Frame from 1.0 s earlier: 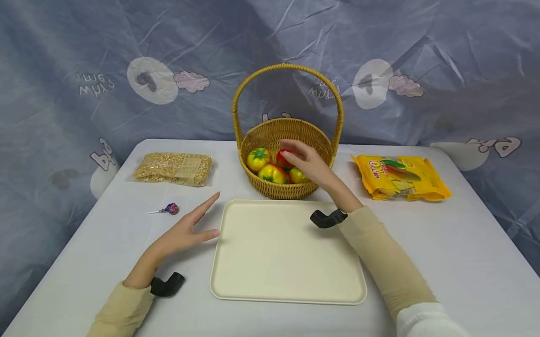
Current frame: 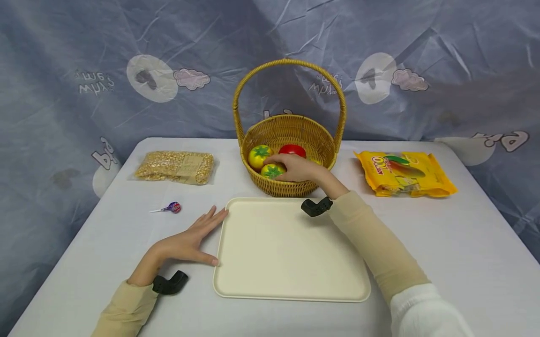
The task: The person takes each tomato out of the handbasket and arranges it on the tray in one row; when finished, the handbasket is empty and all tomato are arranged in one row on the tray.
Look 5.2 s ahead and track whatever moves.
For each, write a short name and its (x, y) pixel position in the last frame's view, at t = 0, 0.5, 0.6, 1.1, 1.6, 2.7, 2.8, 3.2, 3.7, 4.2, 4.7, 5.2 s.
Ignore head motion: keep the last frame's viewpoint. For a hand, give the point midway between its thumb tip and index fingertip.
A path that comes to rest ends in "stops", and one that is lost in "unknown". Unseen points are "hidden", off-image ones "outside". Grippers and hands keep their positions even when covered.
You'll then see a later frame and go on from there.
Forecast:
yellow-red tomato with green stem: (273, 171) (274, 164) (271, 160) (244, 210) (241, 214) stops
yellow-red tomato with green stem: (292, 154) (292, 154) (292, 154) (292, 154) (292, 154) (292, 154) (292, 154) (292, 154) (291, 154) (291, 148) (293, 138) (292, 180)
right hand: (274, 172) (273, 162) (271, 157) (242, 205) (239, 208) (281, 147) (289, 138) (294, 146) (294, 150) (296, 144) (303, 134) (301, 175)

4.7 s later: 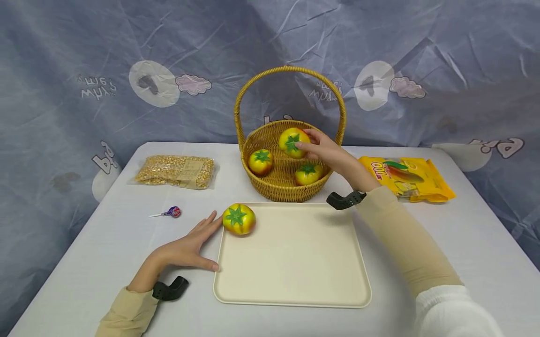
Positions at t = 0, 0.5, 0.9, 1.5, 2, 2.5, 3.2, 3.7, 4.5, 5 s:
yellow-red tomato with green stem: (294, 142) (294, 184) (280, 218) (273, 217) stops
right hand: (304, 138) (302, 179) (289, 211) (282, 207) (285, 206) (300, 185) (317, 147) (314, 159) (300, 175) (304, 166)

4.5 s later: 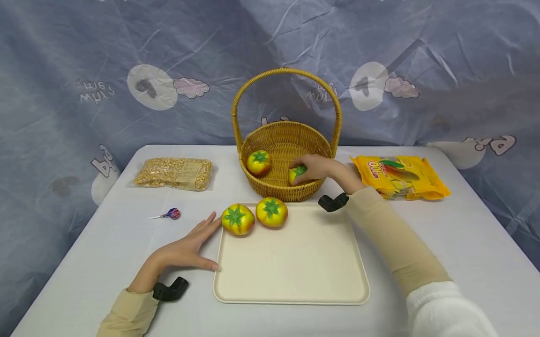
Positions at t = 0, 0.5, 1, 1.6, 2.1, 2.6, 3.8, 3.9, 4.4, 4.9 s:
yellow-red tomato with green stem: (302, 175) (303, 168) (314, 176) (310, 215) stops
right hand: (297, 175) (301, 166) (315, 170) (311, 210) (305, 208) (318, 202) (273, 130) (271, 136) (263, 157) (263, 164)

